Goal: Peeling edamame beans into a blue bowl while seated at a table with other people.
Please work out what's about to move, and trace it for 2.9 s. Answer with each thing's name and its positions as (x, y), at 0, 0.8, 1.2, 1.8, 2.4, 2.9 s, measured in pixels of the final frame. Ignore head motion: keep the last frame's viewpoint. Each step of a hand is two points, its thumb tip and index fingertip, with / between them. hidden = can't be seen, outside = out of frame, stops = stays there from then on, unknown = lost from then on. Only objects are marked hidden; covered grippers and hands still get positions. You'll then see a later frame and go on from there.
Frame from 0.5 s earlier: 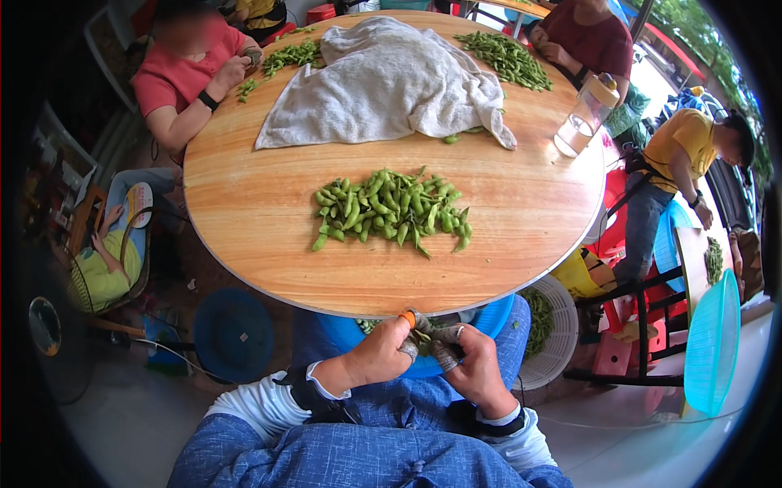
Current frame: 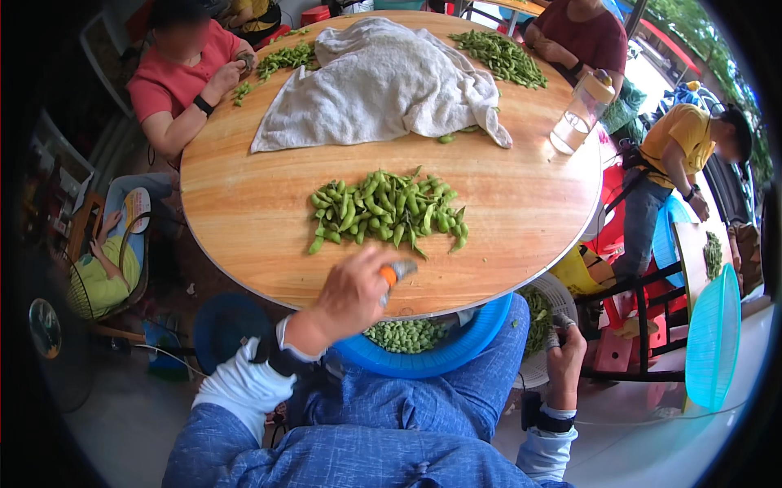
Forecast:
green edamame pod: hidden (423, 311) (429, 321) (431, 327) (425, 322) (422, 323)
left hand: (387, 283)/(406, 267) (419, 313)/(430, 297) (418, 335)/(421, 319) (408, 346)/(411, 322) (415, 338)/(407, 318) (417, 329)/(414, 327)
right hand: (551, 330)/(559, 314) (441, 317)/(432, 296) (445, 326)/(442, 309) (442, 334)/(431, 333) (434, 329)/(425, 320) (432, 336)/(427, 321)

